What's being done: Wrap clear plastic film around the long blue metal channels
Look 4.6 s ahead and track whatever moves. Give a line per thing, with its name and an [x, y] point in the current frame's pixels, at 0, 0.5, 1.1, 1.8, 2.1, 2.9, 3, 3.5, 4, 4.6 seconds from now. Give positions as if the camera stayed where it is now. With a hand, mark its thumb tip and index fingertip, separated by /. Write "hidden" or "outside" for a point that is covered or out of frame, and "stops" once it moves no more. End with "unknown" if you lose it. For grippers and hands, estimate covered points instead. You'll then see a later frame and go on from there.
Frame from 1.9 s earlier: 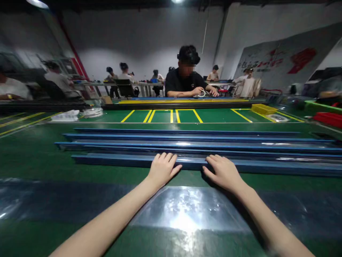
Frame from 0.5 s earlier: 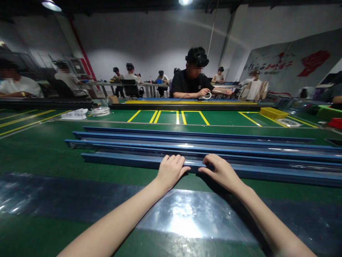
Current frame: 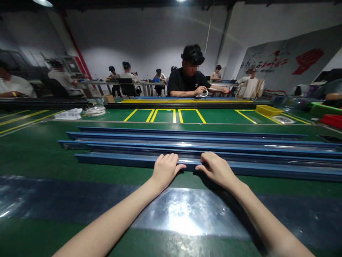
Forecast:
long blue metal channel: [206, 163] [208, 164] [220, 165] [221, 166] stops
left hand: [185, 166]/[176, 164] [185, 165]/[178, 162] [185, 167]/[179, 161] [186, 167]/[177, 165] [186, 167]/[176, 165] [191, 172]/[182, 166] [190, 172]/[182, 166] [188, 169]/[180, 163] stops
right hand: [197, 166]/[202, 166] [199, 166]/[203, 166] [225, 167]/[230, 169] [201, 166]/[203, 166] [201, 166]/[204, 169] [210, 171]/[214, 175] [210, 170]/[214, 174] [207, 168]/[212, 171] [205, 170]/[201, 166] [205, 170]/[201, 166]

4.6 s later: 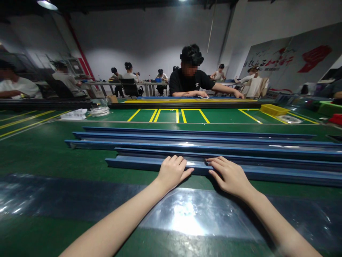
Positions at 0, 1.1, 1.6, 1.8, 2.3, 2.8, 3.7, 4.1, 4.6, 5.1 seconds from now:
long blue metal channel: [227, 168] [227, 168] [221, 167] [220, 166] [219, 167] [216, 167] [202, 166] [199, 166] stops
left hand: [192, 169]/[184, 167] [166, 167]/[163, 164] [160, 166]/[156, 165] [159, 165]/[154, 165] [149, 167]/[148, 164] [148, 165]/[144, 163] [149, 166]/[142, 163] [139, 163]/[136, 162] [134, 164]/[127, 161] [134, 163]/[127, 162]
right hand: [211, 171]/[206, 166] [210, 169]/[211, 169] [211, 170]/[210, 169] [211, 170]/[211, 169] [211, 170]/[210, 169] [191, 170]/[190, 168] [158, 166]/[166, 166] stops

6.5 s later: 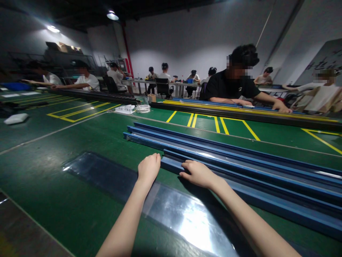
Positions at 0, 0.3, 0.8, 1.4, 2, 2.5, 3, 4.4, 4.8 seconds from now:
long blue metal channel: [248, 193] [249, 192] [255, 195] [280, 206] [304, 213] [311, 216] [314, 216] [255, 193] [255, 192]
left hand: [158, 155]/[158, 162] [158, 156]/[158, 162] [157, 156]/[158, 164] [187, 167]/[185, 170] [246, 197]/[232, 188] [287, 197]/[265, 187] [263, 187]/[250, 183] [220, 172]/[217, 166] [236, 176]/[232, 172]
right hand: [180, 173]/[183, 172] [175, 171]/[177, 169] [171, 171]/[171, 167] [234, 191]/[229, 191] [293, 210]/[282, 203] [321, 211]/[310, 200] [323, 212]/[310, 198] [300, 195]/[292, 197] [294, 194]/[286, 193]

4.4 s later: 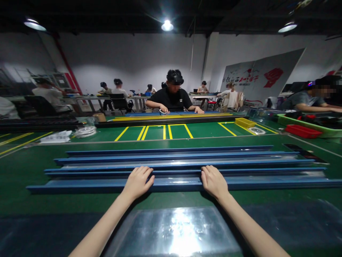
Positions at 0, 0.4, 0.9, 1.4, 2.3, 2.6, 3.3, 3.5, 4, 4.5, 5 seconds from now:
long blue metal channel: [184, 181] [184, 180] [187, 181] [189, 180] [180, 177] [178, 176] [175, 169] stops
left hand: [153, 175]/[154, 171] [164, 174]/[164, 171] [153, 173]/[152, 172] [153, 173]/[152, 172] [153, 169]/[152, 166] [152, 169]/[151, 167] [149, 162]/[149, 161] [150, 162]/[149, 161] [167, 147]/[167, 143] [171, 149]/[169, 144] [173, 145]/[168, 145]
right hand: [202, 171]/[201, 174] [199, 172]/[199, 173] [199, 172]/[199, 170] [199, 172]/[199, 171] [197, 169]/[197, 164] [197, 169]/[198, 166] [192, 162]/[193, 160] [191, 162]/[193, 161] [189, 148]/[189, 143] [182, 149]/[184, 144] [181, 146]/[186, 146]

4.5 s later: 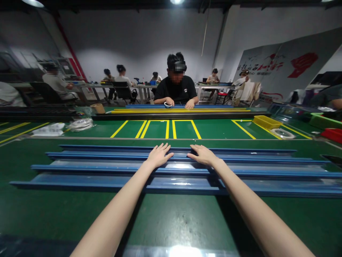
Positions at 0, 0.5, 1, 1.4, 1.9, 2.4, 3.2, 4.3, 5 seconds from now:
long blue metal channel: [177, 152] [178, 151] [181, 144] [182, 173] [175, 211] [172, 216] [169, 219] [114, 223] [87, 224]
left hand: [174, 153]/[171, 146] [176, 149]/[171, 147] [176, 144]/[170, 135] [176, 169]/[168, 151] [171, 206]/[161, 179] [164, 209]/[156, 186] [183, 201]/[182, 195] [125, 202]/[132, 194] [162, 205]/[161, 199]
right hand: [187, 155]/[189, 147] [186, 151]/[192, 150] [189, 146]/[197, 138] [194, 173]/[203, 158] [191, 212]/[200, 186] [184, 219]/[194, 194] [190, 211]/[189, 194] [240, 205]/[234, 202] [189, 201]/[190, 201]

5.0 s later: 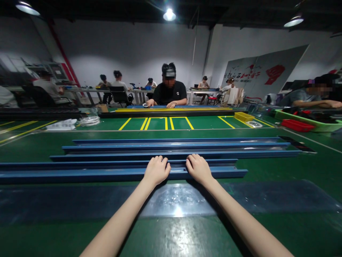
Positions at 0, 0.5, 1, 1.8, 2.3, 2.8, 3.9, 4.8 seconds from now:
long blue metal channel: [122, 171] [118, 168] [127, 166] [131, 167] [131, 168] [133, 167] [136, 166] [136, 166]
clear plastic film strip: [166, 201] [166, 201] [166, 201] [166, 201] [166, 201] [166, 201] [166, 201] [182, 201]
left hand: [169, 163]/[167, 163] [155, 162]/[157, 159] [154, 161]/[156, 158] [154, 160]/[155, 157] [158, 160]/[157, 158] [159, 163]/[160, 159] [168, 200]/[166, 187] [171, 193]/[168, 186]
right hand: [187, 160]/[187, 162] [203, 158]/[203, 161] [201, 159]/[200, 160] [209, 159]/[208, 158] [208, 160]/[208, 161] [207, 160]/[205, 157] [210, 199]/[206, 187] [212, 183]/[209, 186]

